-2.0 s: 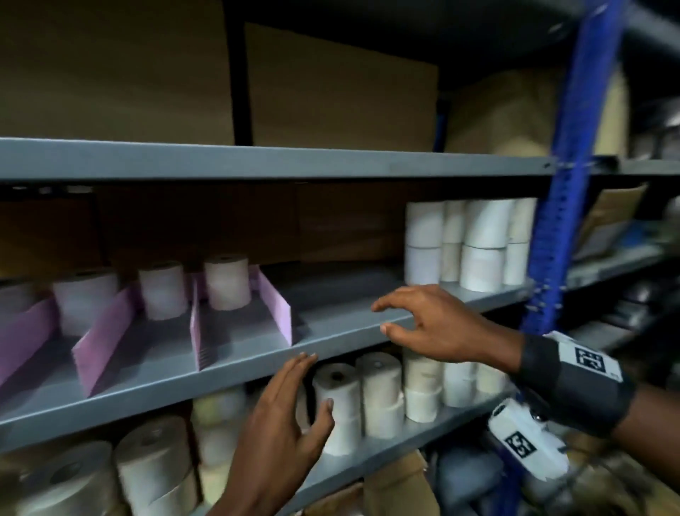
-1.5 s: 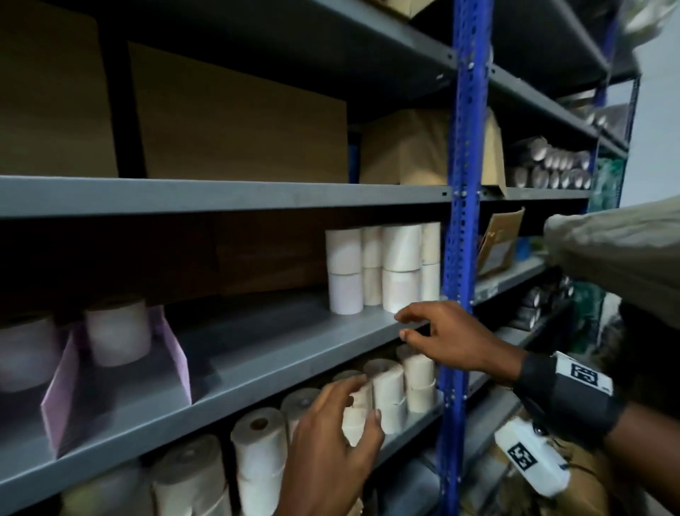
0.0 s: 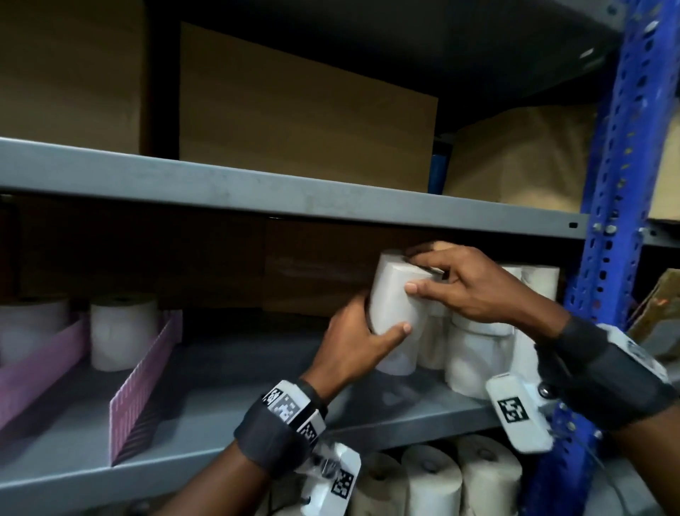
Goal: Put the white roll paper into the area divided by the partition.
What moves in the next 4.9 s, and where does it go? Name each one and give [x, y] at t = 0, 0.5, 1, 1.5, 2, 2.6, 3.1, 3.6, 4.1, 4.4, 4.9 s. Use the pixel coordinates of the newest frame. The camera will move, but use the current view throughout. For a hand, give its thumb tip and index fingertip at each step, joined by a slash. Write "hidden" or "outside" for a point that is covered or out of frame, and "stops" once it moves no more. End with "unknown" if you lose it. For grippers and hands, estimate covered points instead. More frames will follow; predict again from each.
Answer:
white paper roll: [399, 299] [255, 387] hidden hidden hidden outside outside outside outside outside outside
left hand: [409, 324]/[384, 290] [277, 437]/[236, 351] unknown
right hand: [407, 286]/[402, 269] [264, 380]/[253, 327] unknown

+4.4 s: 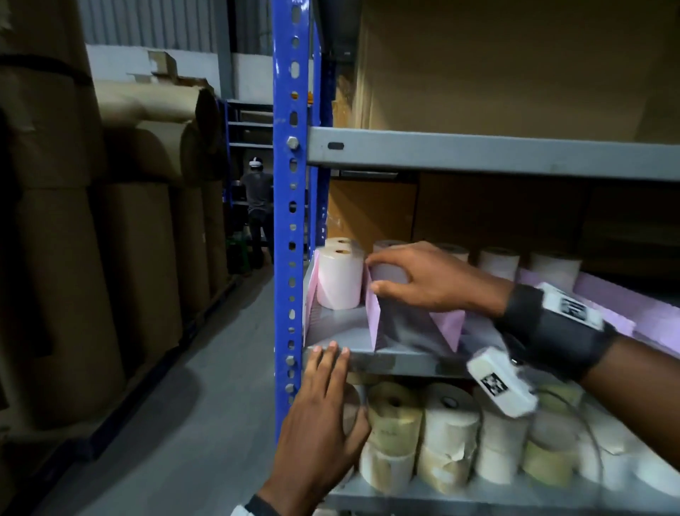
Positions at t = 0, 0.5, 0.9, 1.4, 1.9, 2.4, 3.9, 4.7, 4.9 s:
white paper roll: hidden outside outside outside outside outside outside outside [541, 459]
left hand: [368, 408]/[348, 346] outside/[554, 497] outside outside outside outside outside outside/[562, 465] outside/[494, 463]
right hand: [369, 286]/[364, 262] [651, 486]/[633, 449] outside outside outside outside outside outside/[621, 489] [584, 481]/[524, 420]

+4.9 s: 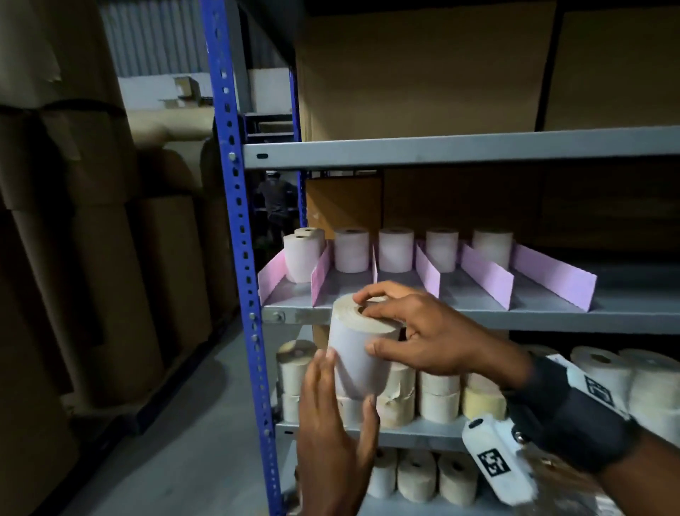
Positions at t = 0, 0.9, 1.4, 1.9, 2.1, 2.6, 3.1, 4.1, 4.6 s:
white paper roll: [362, 346] [341, 280] [347, 261] stops
left hand: [376, 403]/[337, 351] [368, 344]/[351, 302] [358, 349]/[348, 317] [360, 353]/[348, 315] [362, 356]/[349, 313] [384, 375]/[376, 341] [614, 417]/[610, 407] outside outside
right hand: [367, 347]/[356, 324] [336, 269]/[337, 263] [345, 255]/[350, 247] [347, 254]/[354, 246] [348, 253]/[353, 245] [415, 319]/[416, 307] [668, 396]/[662, 384] outside outside

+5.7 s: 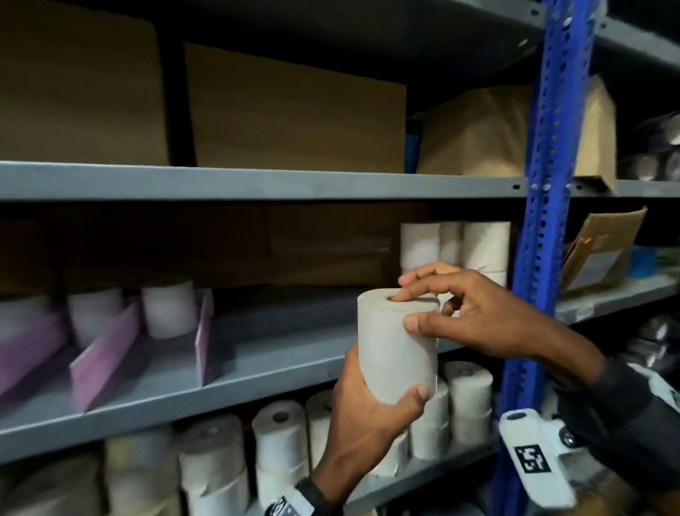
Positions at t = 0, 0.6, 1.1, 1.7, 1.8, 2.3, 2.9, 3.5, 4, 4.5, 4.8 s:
white paper roll: [397, 346] [145, 454] outside outside outside outside outside outside stops
left hand: [428, 390]/[388, 339] outside/[135, 425] outside outside outside outside outside outside outside outside [374, 436]/[377, 419]
right hand: [405, 322]/[395, 302] [114, 464]/[110, 404] outside outside outside outside outside outside outside [283, 473]/[304, 437] [454, 419]/[454, 399]

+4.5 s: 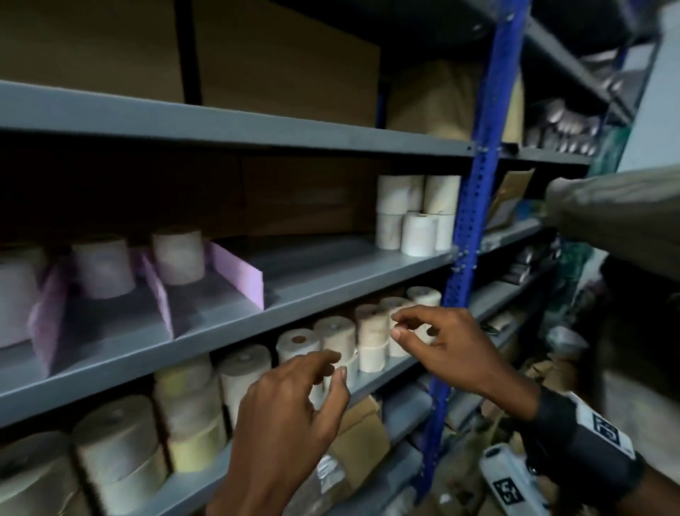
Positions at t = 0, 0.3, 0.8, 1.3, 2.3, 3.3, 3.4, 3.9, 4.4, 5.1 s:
white paper roll: [419, 234] [419, 234] [419, 234] [418, 234] [444, 241] [321, 350] [283, 372] [97, 426] [86, 338] [95, 290]
left hand: [343, 375]/[342, 366] [423, 313]/[418, 306] [423, 263]/[412, 256] [425, 243]/[407, 239] [456, 262]/[433, 232] [346, 378]/[280, 325] [312, 406]/[244, 348] [144, 477]/[26, 444] [181, 442]/[128, 391] [159, 402]/[124, 356]
right hand: [392, 332]/[388, 316] [471, 293]/[464, 286] [453, 248]/[452, 242] [418, 222]/[421, 220] [449, 232]/[440, 223] [351, 356]/[306, 313] [308, 381]/[266, 334] [91, 431]/[77, 377] [76, 335]/[78, 308] [98, 278]/[100, 267]

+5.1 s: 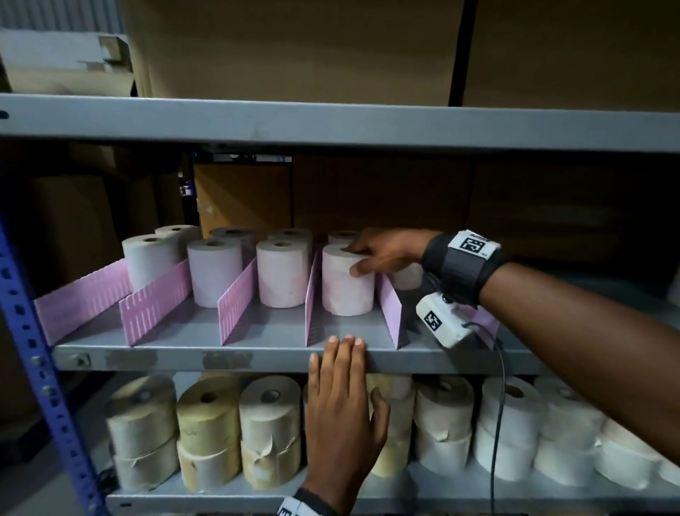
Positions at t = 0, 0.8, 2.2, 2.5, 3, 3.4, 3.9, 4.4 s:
left hand: [376, 404]/[358, 348] [382, 410]/[362, 349] outside outside outside outside outside outside
right hand: [353, 271]/[352, 260] [348, 267]/[347, 243] outside outside outside outside outside outside

